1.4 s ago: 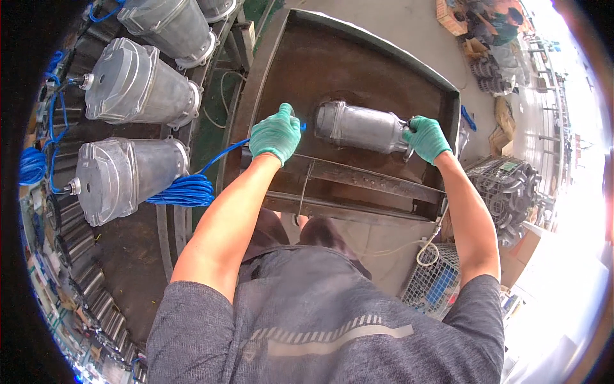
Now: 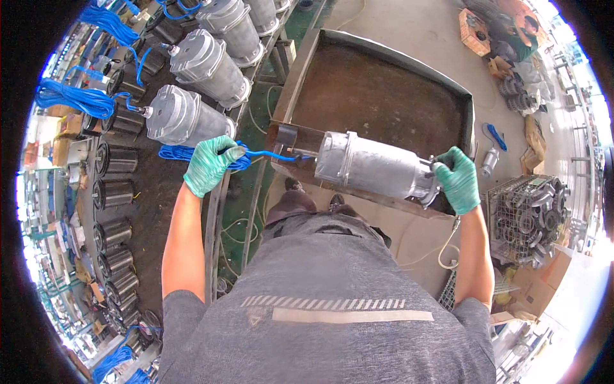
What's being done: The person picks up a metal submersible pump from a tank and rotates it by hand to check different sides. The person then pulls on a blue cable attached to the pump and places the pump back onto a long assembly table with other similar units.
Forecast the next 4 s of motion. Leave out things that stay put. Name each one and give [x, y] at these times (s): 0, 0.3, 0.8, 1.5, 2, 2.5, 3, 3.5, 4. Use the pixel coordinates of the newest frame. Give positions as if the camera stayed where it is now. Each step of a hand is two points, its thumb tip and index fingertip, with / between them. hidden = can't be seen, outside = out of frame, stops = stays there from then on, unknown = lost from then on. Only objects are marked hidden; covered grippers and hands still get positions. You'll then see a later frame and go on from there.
silver metal submersible pump: [374, 167] [363, 174] stops
left hand: [243, 151]/[238, 154] [232, 160]/[229, 166] [259, 199]/[254, 180] [296, 162]/[293, 151] [296, 165]/[300, 145] [301, 151]/[301, 150] [301, 146]/[299, 147] [303, 157]/[299, 150] [300, 154]/[302, 149]
right hand: [437, 163]/[440, 165] [418, 176]/[423, 178] [415, 177]/[417, 171] [417, 176]/[424, 175] stops

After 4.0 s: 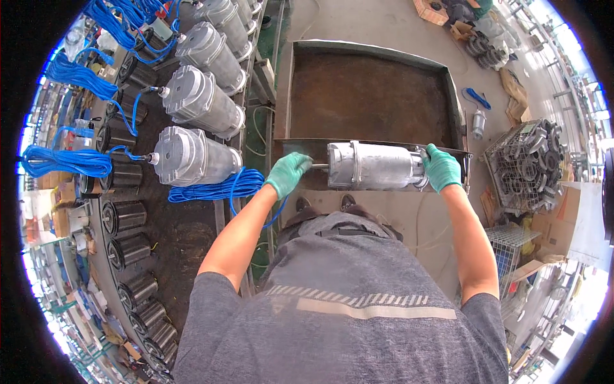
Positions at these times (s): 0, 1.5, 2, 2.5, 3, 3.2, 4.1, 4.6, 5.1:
metal air blow gun with hose: [467, 172] [427, 154] [425, 155] [423, 153] [430, 156] stops
left hand: [310, 163]/[310, 159] [324, 165]/[316, 150] [338, 173]/[326, 147] stops
right hand: [423, 153]/[430, 153] [423, 163]/[428, 157] [430, 164]/[426, 163] [425, 167]/[422, 163] [422, 171]/[431, 164] [429, 160]/[424, 157] [433, 164]/[432, 155] [430, 162]/[431, 153] [434, 163]/[429, 159]

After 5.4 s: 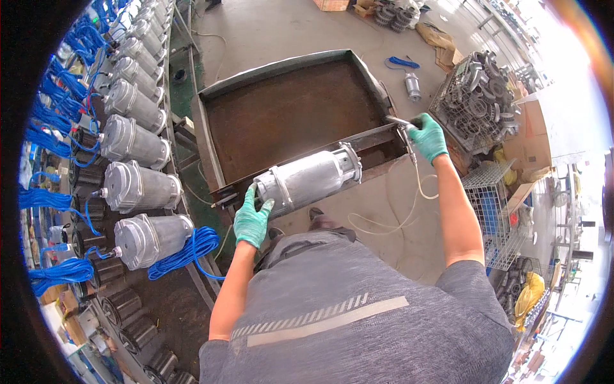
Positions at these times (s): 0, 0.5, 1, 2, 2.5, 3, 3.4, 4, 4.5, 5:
silver metal submersible pump: [307, 180] [311, 180] [311, 180] [306, 182] [266, 354] outside outside outside stops
coiled blue power cable: [184, 254] [184, 254] [187, 259] outside hidden hidden hidden outside hidden hidden
metal air blow gun with hose: [404, 129] [412, 140] [404, 140] stops
left hand: [270, 202]/[253, 183] [161, 258]/[161, 255] [183, 246]/[195, 252] unknown
right hand: [406, 127]/[409, 123] [405, 145]/[405, 147] [372, 144]/[371, 144] [344, 150]/[336, 149] [277, 317]/[280, 318] outside outside [272, 330]/[272, 321] [329, 231]/[329, 228] [326, 245]/[330, 242]

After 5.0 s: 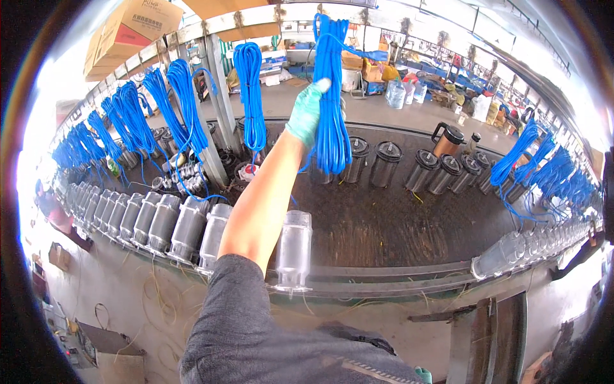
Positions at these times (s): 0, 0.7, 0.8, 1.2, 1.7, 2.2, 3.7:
coiled blue power cable: [330, 96] [328, 94] [322, 95] [313, 96] [316, 146] [316, 146] hidden
left hand: [326, 80]/[338, 91] [307, 75]/[342, 82] [298, 80]/[334, 81] [303, 112]/[300, 117] [264, 242]/[254, 233] [306, 280]/[273, 262] [490, 354]/[481, 355]
right hand: [414, 368]/[411, 372] [414, 366]/[411, 371] [415, 364]/[412, 369] [412, 366]/[409, 371] [412, 376]/[410, 379] [415, 358]/[412, 361] [475, 361]/[474, 363]

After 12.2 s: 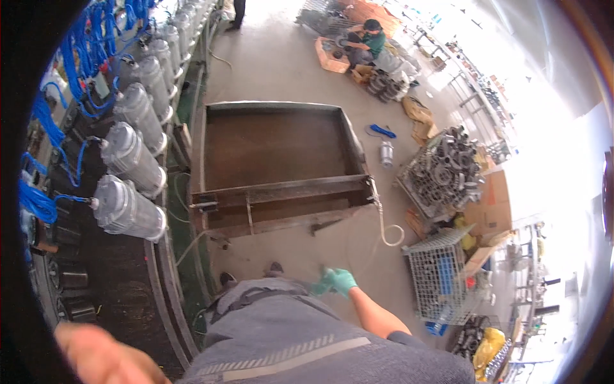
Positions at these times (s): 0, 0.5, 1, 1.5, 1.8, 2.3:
right hand: [327, 272]/[328, 279] [331, 227]/[324, 237] [313, 213]/[310, 227] [271, 244]/[277, 238] [259, 251]/[261, 245] [251, 271]/[248, 266]

